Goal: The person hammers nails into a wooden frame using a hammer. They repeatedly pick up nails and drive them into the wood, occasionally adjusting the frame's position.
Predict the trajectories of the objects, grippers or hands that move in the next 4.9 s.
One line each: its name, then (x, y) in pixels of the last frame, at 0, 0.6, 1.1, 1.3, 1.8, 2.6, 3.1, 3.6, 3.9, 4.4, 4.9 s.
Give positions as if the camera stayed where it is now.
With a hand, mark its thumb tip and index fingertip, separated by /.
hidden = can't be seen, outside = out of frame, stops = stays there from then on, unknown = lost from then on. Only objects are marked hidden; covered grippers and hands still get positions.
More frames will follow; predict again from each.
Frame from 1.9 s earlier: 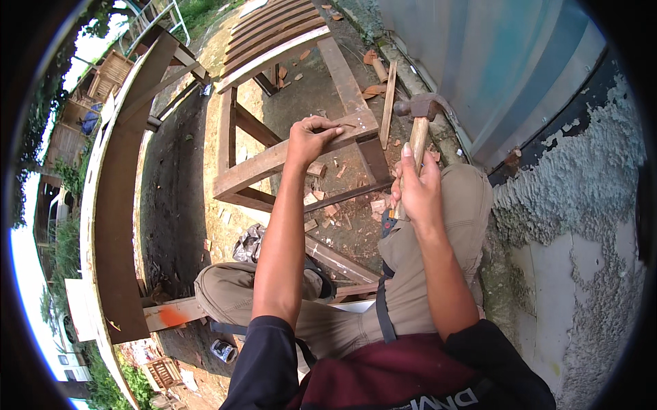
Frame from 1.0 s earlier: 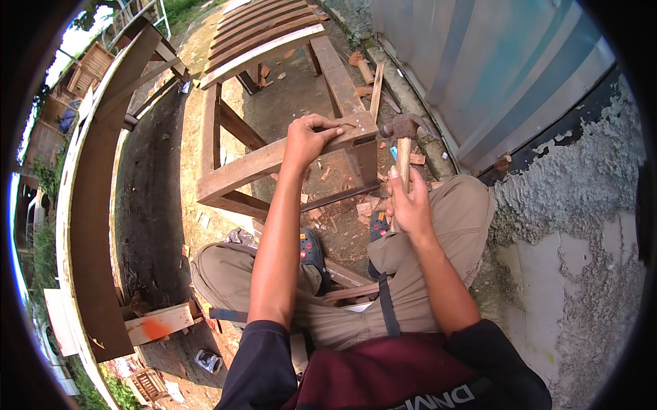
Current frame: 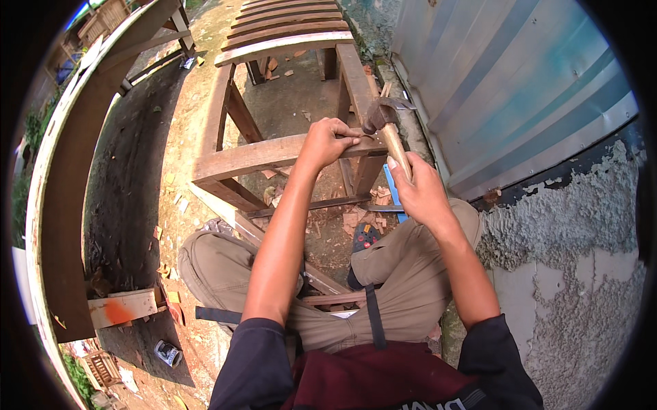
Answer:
claw hammer with wooden handle: (393, 141) (397, 139) (394, 139) (391, 143) (401, 138) (420, 168) (411, 173) (397, 153) (401, 144) (399, 142) (394, 145)
right hand: (389, 161)/(397, 166) (396, 160)/(402, 166) (391, 161)/(396, 168) (390, 161)/(397, 168) (395, 162)/(402, 166) (409, 185)/(404, 190) (403, 189)/(398, 190) (393, 175)/(396, 175) (393, 168)/(400, 170) (396, 166)/(403, 172) (394, 163)/(405, 167)

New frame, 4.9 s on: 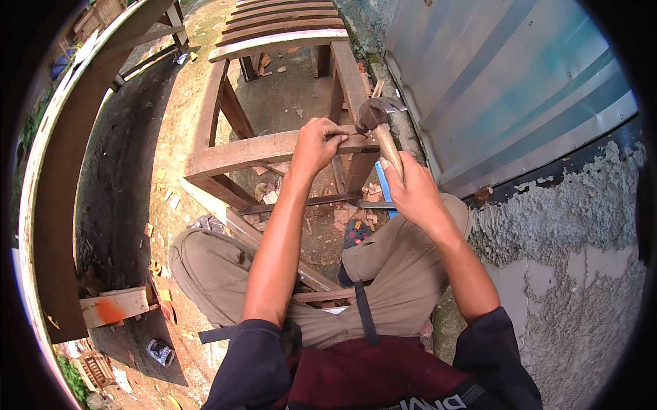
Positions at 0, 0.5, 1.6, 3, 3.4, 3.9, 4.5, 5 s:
claw hammer with wooden handle: (386, 141) (389, 144) (407, 170) (412, 172) (413, 174) (417, 172) (407, 171) (383, 138)
right hand: (386, 159)/(396, 163) (383, 165)/(393, 169) (398, 183)/(392, 191) (402, 185)/(396, 193) (402, 185)/(396, 193) (399, 187)/(400, 191) (389, 190)/(391, 185) (379, 161)/(386, 164)

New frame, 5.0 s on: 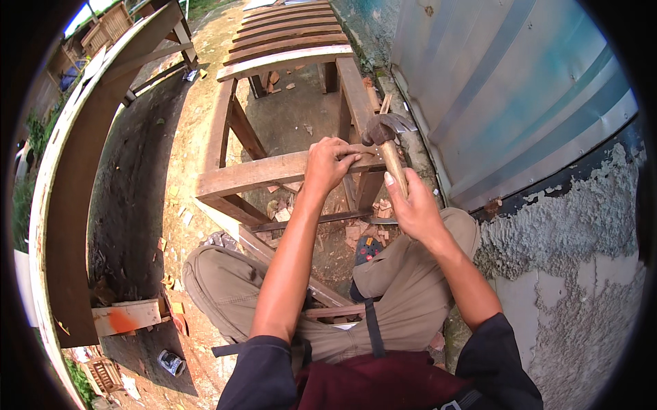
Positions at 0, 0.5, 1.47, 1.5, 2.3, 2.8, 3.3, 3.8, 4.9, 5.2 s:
claw hammer with wooden handle: (391, 156) (405, 152) (412, 180) (412, 180) (392, 164) (397, 153) (391, 157) (389, 150) (398, 157) (403, 142)
right hand: (387, 179)/(394, 181) (399, 174)/(402, 183) (404, 197)/(400, 202) (403, 198)/(399, 203) (385, 184)/(389, 185) (391, 175)/(398, 176) (387, 179)/(397, 180) (389, 170)/(397, 175) (393, 179)/(397, 182) (396, 167)/(401, 170)

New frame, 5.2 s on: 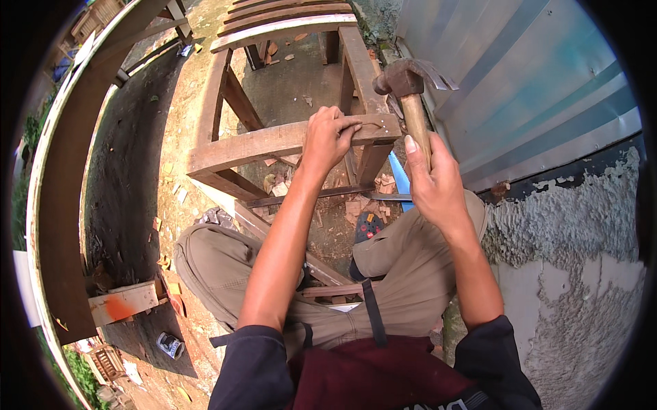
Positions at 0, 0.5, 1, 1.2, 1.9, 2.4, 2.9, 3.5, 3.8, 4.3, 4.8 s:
claw hammer with wooden handle: (415, 116) (424, 132) (403, 155) (399, 159) (400, 158) (412, 157) (393, 146) (398, 134) (405, 130) (389, 142) (416, 159)
long bent rusty nail: (369, 123) (369, 126) (364, 127) (361, 127) (360, 127) (360, 127) (353, 125) (361, 127) (361, 127) (352, 123) (363, 128)
left hand: (356, 128)/(356, 121) (358, 129)/(359, 122) (351, 130)/(354, 123) (345, 131)/(353, 122) (346, 128)/(344, 121) (342, 131)/(339, 127) (347, 141)/(343, 126) (348, 142)/(345, 127) (348, 142)/(344, 128) (348, 140)/(344, 128) (350, 142)/(348, 134)
right hand: (407, 143)/(411, 146) (417, 154)/(417, 163) (396, 174)/(394, 180) (392, 178)/(392, 179) (393, 177)/(392, 179) (401, 175)/(396, 185) (388, 166)/(389, 169) (391, 158)/(396, 161) (396, 154)/(402, 161) (387, 163)/(400, 172) (407, 176)/(400, 184)

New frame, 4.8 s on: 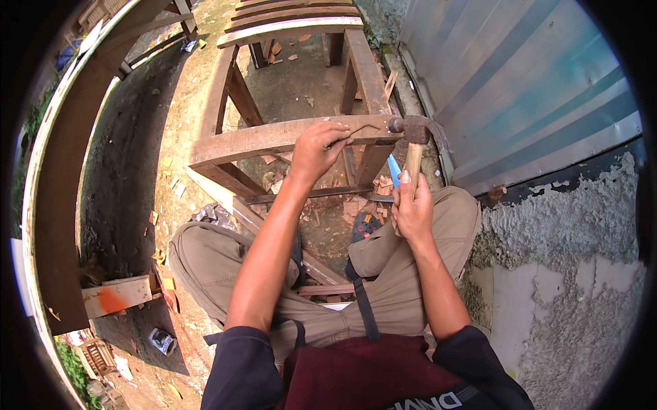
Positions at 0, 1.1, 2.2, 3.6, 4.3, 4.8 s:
claw hammer with wooden handle: (414, 158) (423, 163) (410, 157) (405, 130) (425, 157) (420, 158)
left hand: (349, 140)/(347, 132) (340, 121)/(336, 117) (344, 137)/(341, 124) (348, 139)/(348, 128) (338, 131)/(338, 123) (342, 129)/(343, 122)
right hand: (404, 174)/(397, 182) (414, 177)/(406, 178) (400, 174)/(396, 180) (400, 151)/(401, 156) (415, 171)/(408, 176) (410, 172)/(404, 180)

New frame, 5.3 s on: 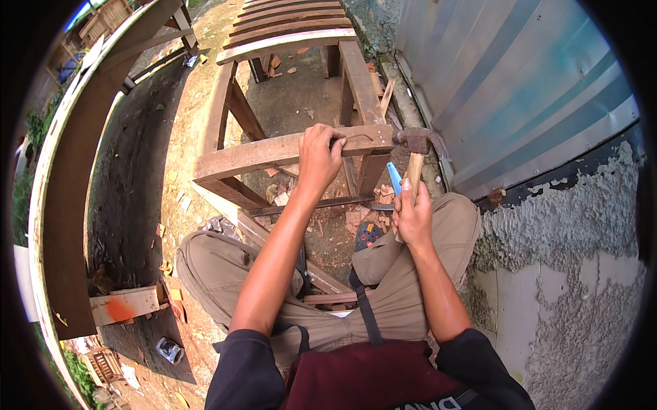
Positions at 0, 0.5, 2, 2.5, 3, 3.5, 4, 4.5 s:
claw hammer with wooden handle: (415, 167) (390, 155) (387, 148) (414, 167) (406, 168) (397, 146) (409, 145) (397, 141)
right hand: (405, 181)/(401, 190) (383, 175)/(390, 179) (386, 165)/(391, 175) (404, 183)/(398, 189) (400, 184)/(393, 189) (395, 167)/(392, 175) (401, 164)/(399, 175) (397, 159)/(399, 171)

